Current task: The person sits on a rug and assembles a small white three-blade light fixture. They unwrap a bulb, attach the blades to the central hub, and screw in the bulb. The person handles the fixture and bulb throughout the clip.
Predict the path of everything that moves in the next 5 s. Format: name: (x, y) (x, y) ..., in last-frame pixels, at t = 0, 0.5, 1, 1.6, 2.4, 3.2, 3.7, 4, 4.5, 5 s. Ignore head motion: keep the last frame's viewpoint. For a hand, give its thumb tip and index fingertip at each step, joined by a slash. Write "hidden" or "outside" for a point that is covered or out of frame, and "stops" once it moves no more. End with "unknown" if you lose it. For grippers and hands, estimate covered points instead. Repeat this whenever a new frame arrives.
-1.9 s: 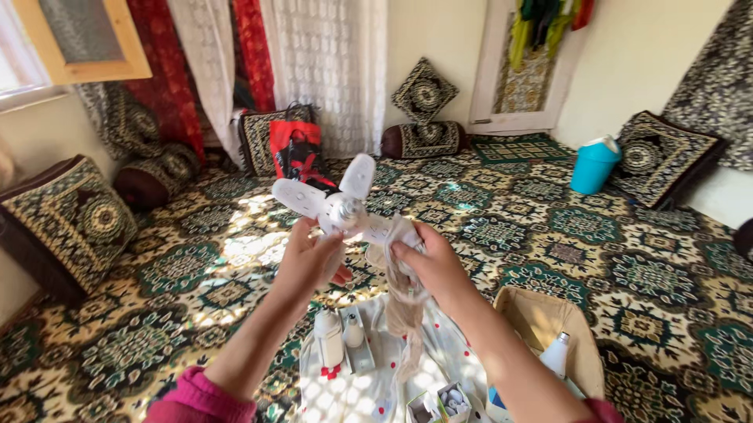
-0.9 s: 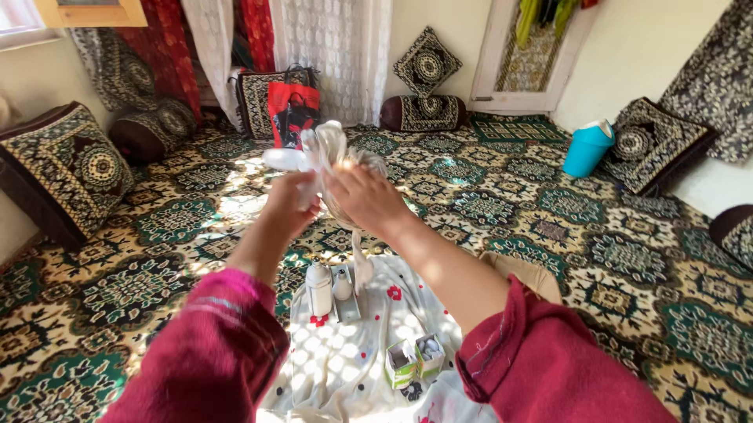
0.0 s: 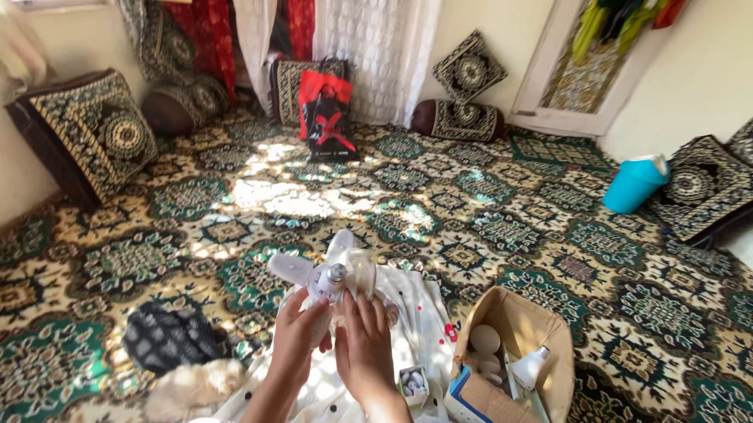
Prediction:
white fan-blade light fixture: (331, 280) (335, 303) (299, 322) (289, 317) (314, 338) (290, 354) (292, 358) (283, 353) (288, 356) (291, 355)
beige wiping cloth: (366, 282) (372, 327) (337, 319) (351, 341) (333, 376) (323, 406) (332, 420) outside (337, 414) (353, 399)
left hand: (326, 302)/(329, 289) (327, 323)/(329, 308) (287, 341)/(294, 324) (279, 335)/(288, 316) (299, 362)/(297, 333) (274, 374)/(285, 349) (272, 377)/(284, 355) (267, 374)/(279, 351) (289, 380)/(286, 360) (300, 376)/(300, 367)
right hand: (343, 330)/(351, 295) (340, 375)/(345, 330) (320, 379)/(321, 330) (355, 367)/(356, 315) (340, 362)/(348, 337) (316, 374)/(323, 363) (326, 374)/(328, 370) (331, 382)/(329, 368) (350, 365)/(352, 352) (357, 374)/(361, 364)

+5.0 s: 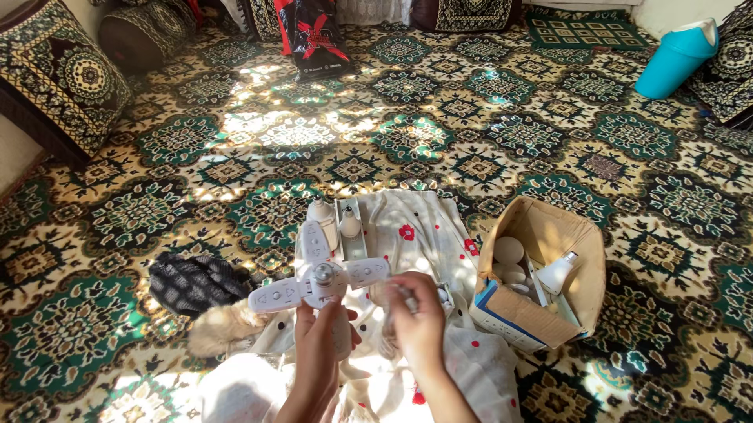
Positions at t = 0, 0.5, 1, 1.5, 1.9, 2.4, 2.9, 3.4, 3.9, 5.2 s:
white fan-blade light fixture: (322, 283) (356, 283) (336, 285) (321, 288) (306, 277) (331, 279) (338, 289) (346, 294) (333, 290) (345, 302)
beige wiping cloth: (389, 315) (401, 319) (385, 317) (383, 337) (356, 359) (347, 332) (353, 337) (357, 337) (347, 342) (380, 327)
left hand: (335, 301)/(332, 292) (361, 301)/(356, 289) (341, 303)/(341, 290) (301, 305)/(334, 303) (316, 309)/(320, 288) (320, 311)/(332, 289) (324, 320)/(339, 300) (327, 324)/(346, 314) (318, 323)/(336, 310) (333, 328)/(337, 310)
right hand: (390, 292)/(393, 282) (388, 303)/(389, 292) (374, 308)/(369, 296) (378, 299)/(374, 286) (356, 321)/(353, 315) (338, 338)/(333, 323) (352, 327)/(337, 310) (358, 329)/(345, 312) (350, 357)/(336, 344) (388, 317)/(378, 302)

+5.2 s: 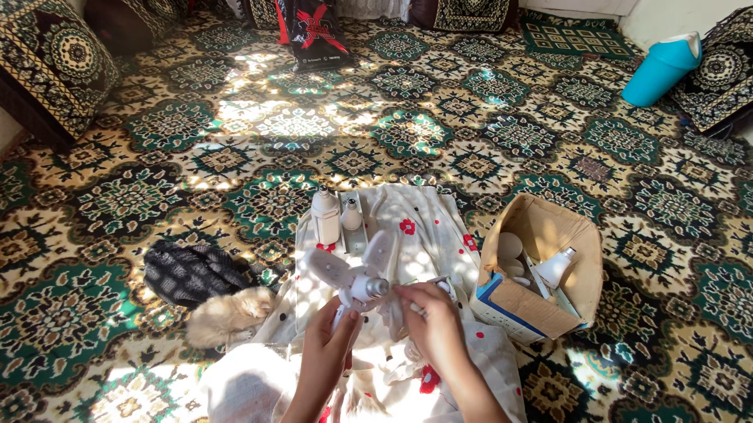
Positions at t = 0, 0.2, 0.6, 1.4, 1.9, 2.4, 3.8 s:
white fan-blade light fixture: (364, 288) (360, 288) (358, 292) (352, 283) (356, 281) (385, 273) (346, 276)
beige wiping cloth: (399, 313) (396, 318) (393, 325) (390, 315) (391, 319) (429, 311) (400, 341)
left hand: (353, 313)/(354, 296) (348, 310)/(353, 295) (345, 312)/(348, 298) (339, 304)/(345, 293) (351, 305)/(356, 296) (376, 294)/(382, 289) (313, 298)/(340, 286)
right hand: (407, 303)/(397, 288) (399, 309)/(394, 297) (403, 311)/(391, 296) (396, 313)/(392, 296) (392, 315)/(385, 297) (431, 307)/(428, 293) (399, 305)/(392, 285)

